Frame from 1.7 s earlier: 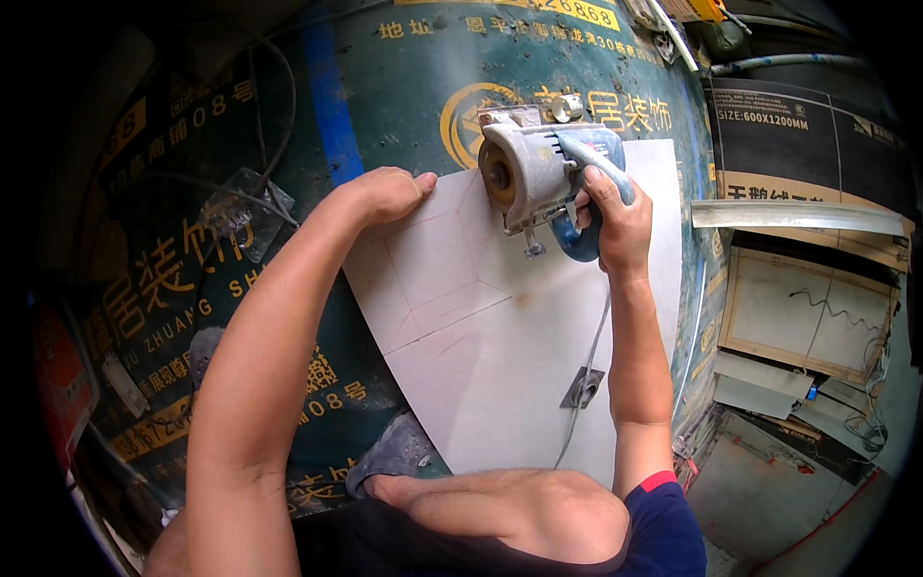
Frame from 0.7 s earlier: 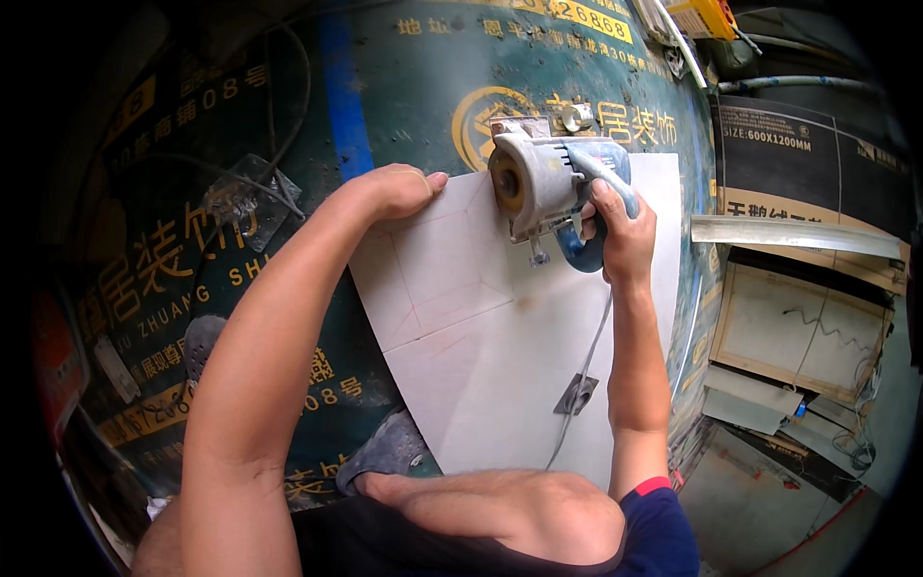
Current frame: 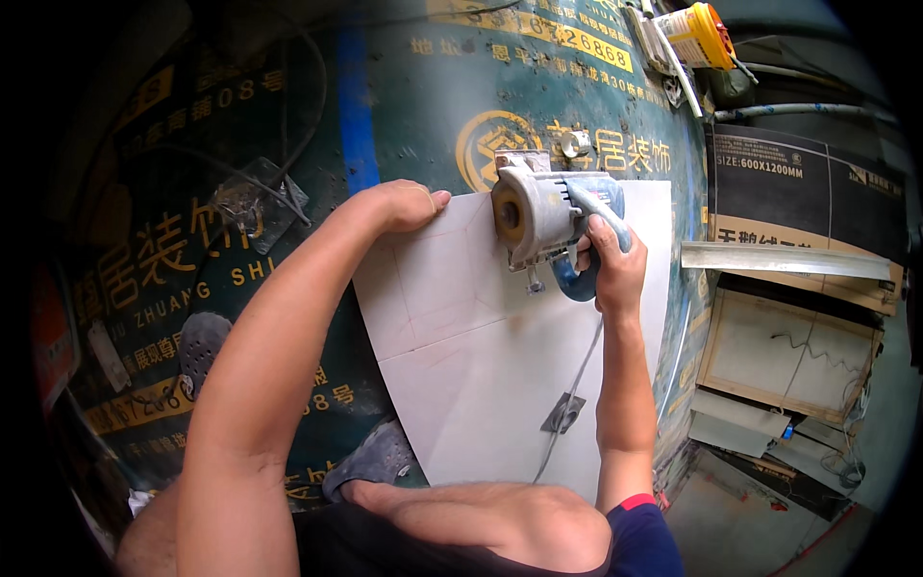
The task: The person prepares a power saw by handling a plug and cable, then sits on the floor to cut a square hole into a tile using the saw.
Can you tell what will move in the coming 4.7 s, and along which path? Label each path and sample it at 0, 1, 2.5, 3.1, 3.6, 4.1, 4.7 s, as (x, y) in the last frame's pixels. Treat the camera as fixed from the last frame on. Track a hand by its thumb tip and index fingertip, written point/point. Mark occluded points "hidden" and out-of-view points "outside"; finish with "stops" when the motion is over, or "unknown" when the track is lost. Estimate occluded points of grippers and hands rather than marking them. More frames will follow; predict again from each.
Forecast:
blue and grey power saw: (554, 219) (555, 229) (555, 241) (557, 246) stops
right hand: (597, 218)/(587, 233) (596, 228)/(587, 236) (600, 243)/(590, 256) (599, 249)/(589, 258) (601, 252)/(592, 266) stops

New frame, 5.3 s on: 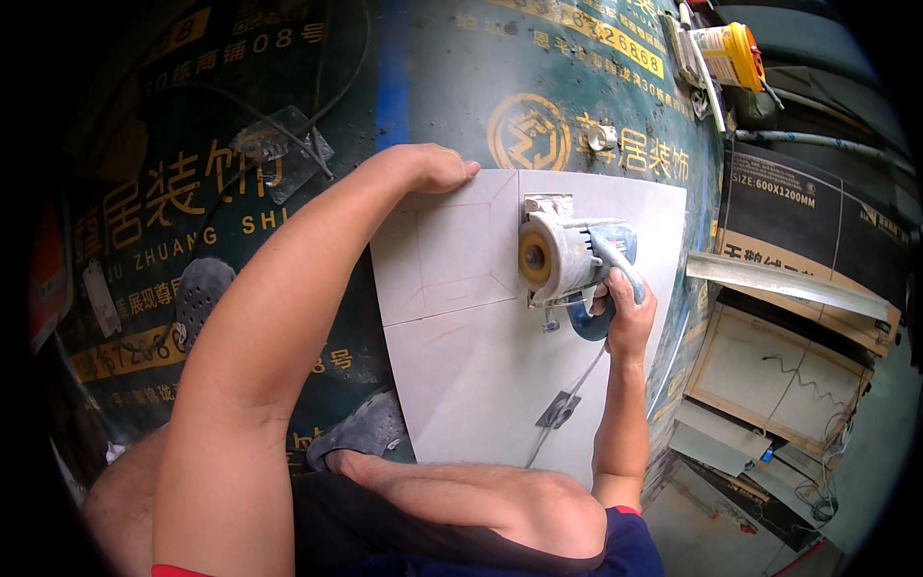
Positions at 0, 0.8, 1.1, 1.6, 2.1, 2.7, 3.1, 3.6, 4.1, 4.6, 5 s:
blue and grey power saw: (574, 257) (575, 260) (577, 258) (579, 257) (579, 258) (580, 259) (579, 258) (576, 257) (605, 288) (623, 303) (645, 306)
square white tile piece with red markings: (446, 242) (447, 239) (449, 235) (449, 232) (450, 230) (451, 228) (451, 223) (412, 181) (371, 166) (374, 188) (397, 197)
left hand: (480, 167)/(446, 176) (473, 192)/(446, 182) (467, 196)/(446, 184) (466, 193)/(448, 180) (466, 190)/(455, 177) (466, 187)/(456, 175) (470, 182)/(453, 170) (425, 136)/(416, 124) (360, 108)/(355, 112) (372, 123)/(371, 129) (392, 137)/(386, 139)

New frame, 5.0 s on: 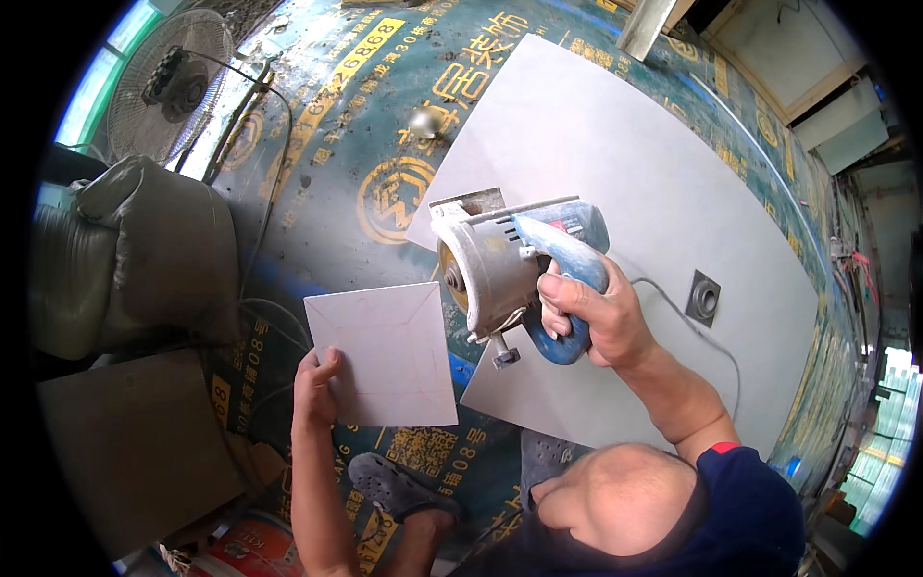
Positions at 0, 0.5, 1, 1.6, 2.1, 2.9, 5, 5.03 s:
blue and grey power saw: (516, 271) (518, 273) (519, 274) (529, 280) (546, 283) (637, 284) (636, 291) (630, 292)
square white tile piece with red markings: (384, 355) (389, 355) (389, 354) (368, 378) (257, 417) (135, 323) (203, 332) (203, 332)
left hand: (337, 349)/(344, 340) (343, 349)/(350, 339) (344, 349)/(350, 338) (322, 364)/(333, 344) (221, 395)/(226, 396) (108, 341)/(107, 334) (308, 307)/(279, 302) (314, 303)/(284, 296)
right hand: (551, 281)/(551, 282) (546, 285)/(554, 287) (548, 283)/(554, 287) (582, 290)/(576, 291) (615, 272)/(614, 285) (728, 262)/(707, 268) (745, 273)/(715, 281) (745, 275)/(712, 282)

